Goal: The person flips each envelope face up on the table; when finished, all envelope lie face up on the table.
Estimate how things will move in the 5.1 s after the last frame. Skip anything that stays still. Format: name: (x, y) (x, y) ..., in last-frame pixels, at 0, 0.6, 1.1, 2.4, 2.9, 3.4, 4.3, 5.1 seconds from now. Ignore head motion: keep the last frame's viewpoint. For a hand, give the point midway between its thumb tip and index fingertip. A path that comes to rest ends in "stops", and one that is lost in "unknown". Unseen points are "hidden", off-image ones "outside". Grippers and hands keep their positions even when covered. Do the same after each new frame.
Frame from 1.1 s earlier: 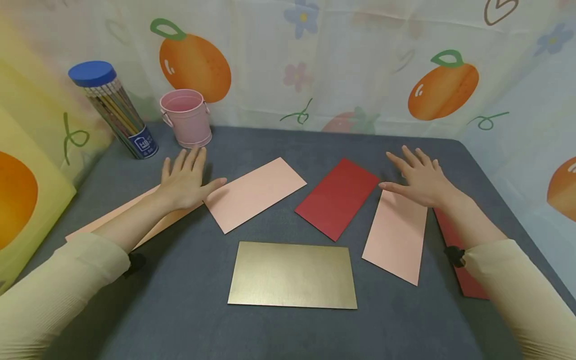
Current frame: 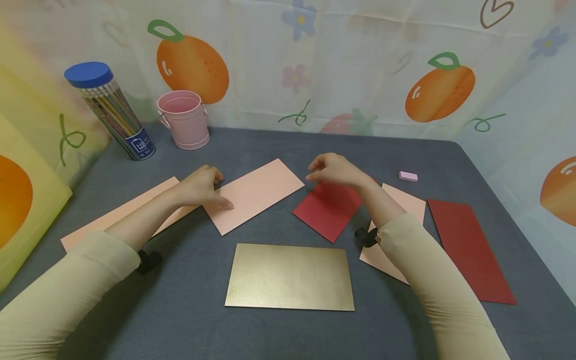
pink envelope: (252, 195) (252, 195) (252, 195) (267, 166) (270, 153) (268, 140) (259, 143) (255, 143)
left hand: (224, 192) (224, 196) (223, 198) (219, 171) (220, 159) (218, 144) (212, 139) (208, 145)
right hand: (303, 173) (291, 176) (290, 182) (308, 164) (311, 153) (310, 144) (298, 142) (291, 148)

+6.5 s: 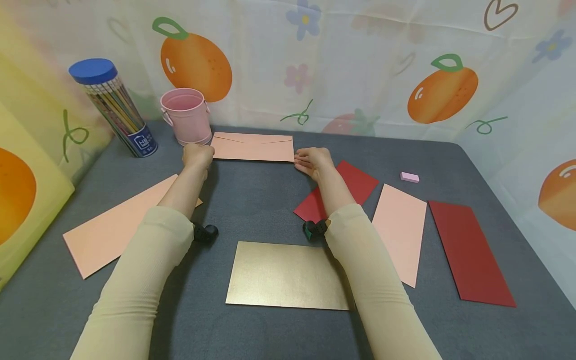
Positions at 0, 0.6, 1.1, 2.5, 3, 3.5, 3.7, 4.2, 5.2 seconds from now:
pink envelope with round tab: (132, 222) (132, 222) (132, 222) (134, 220) (135, 219) (136, 214) (145, 208) (171, 201) (241, 158)
left hand: (203, 155) (206, 152) (207, 152) (171, 181) (169, 186) (173, 179) (178, 174) (190, 170) (187, 162)
right hand: (293, 151) (293, 150) (281, 150) (201, 189) (192, 196) (191, 198) (193, 194) (218, 184) (285, 158)

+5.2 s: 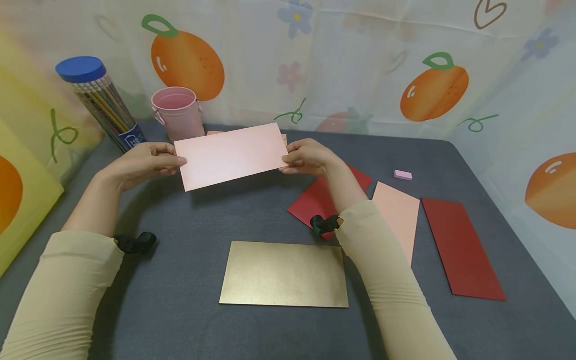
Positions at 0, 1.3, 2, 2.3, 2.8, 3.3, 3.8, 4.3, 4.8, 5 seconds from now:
pink envelope with round tab: (233, 157) (243, 154) (241, 167) (240, 176) (239, 180) stops
left hand: (179, 161) (188, 161) (190, 167) (190, 173) (191, 177) stops
right hand: (278, 157) (290, 158) (285, 166) (284, 169) (280, 173) (282, 171) (282, 169) (282, 170) (284, 168) (286, 167)

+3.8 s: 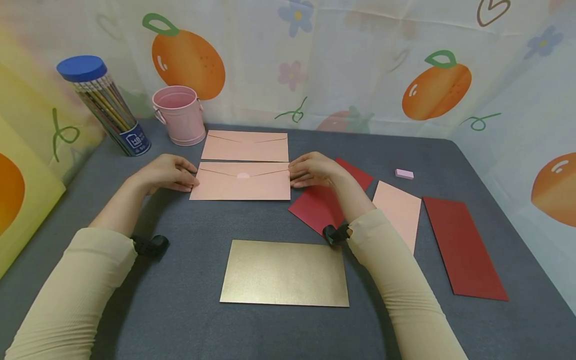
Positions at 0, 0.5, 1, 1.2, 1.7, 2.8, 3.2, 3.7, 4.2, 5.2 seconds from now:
left hand: (195, 177) (194, 176) (195, 176) (194, 176) (193, 171) (215, 168) (239, 184) (265, 228) (264, 247) (249, 257)
right hand: (283, 168) (283, 169) (285, 167) (287, 166) (291, 163) (296, 173) (301, 186) (302, 215) (309, 235) (320, 254)

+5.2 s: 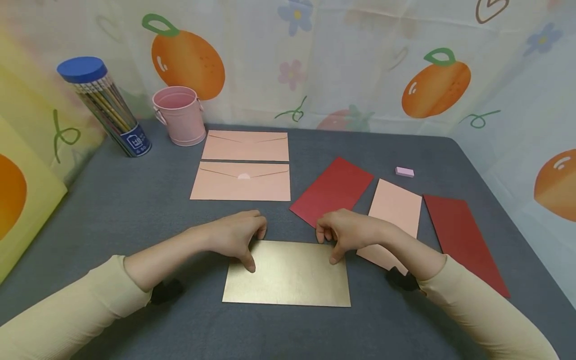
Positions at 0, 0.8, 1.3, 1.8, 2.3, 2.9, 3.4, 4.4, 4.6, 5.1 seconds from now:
gold envelope: (287, 272) (287, 269) (290, 244) (296, 212) (293, 188) (288, 176) (286, 175) (274, 191) (271, 195) (256, 206)
left hand: (251, 256) (252, 247) (252, 220) (245, 199) (237, 184) (227, 178) (230, 174) (220, 172) (217, 176) (204, 185)
right hand: (321, 253) (325, 250) (330, 234) (334, 207) (339, 190) (337, 187) (332, 179) (321, 180) (319, 182) (305, 191)

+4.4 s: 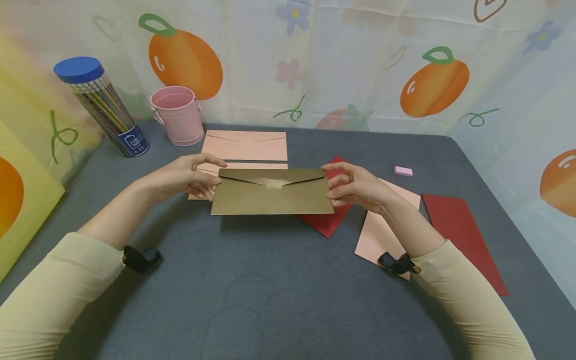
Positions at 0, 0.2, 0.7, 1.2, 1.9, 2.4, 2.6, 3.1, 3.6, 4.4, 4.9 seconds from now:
gold envelope: (272, 191) (269, 195) (254, 206) (239, 218) (233, 227) stops
left hand: (218, 172) (215, 176) (202, 186) (188, 195) (184, 206) (184, 206) (184, 205) (183, 204) (185, 200) (227, 180) (261, 190)
right hand: (320, 180) (317, 182) (304, 191) (292, 200) (286, 209) (286, 213) (286, 213) (287, 212) (288, 209) (308, 185) (330, 163)

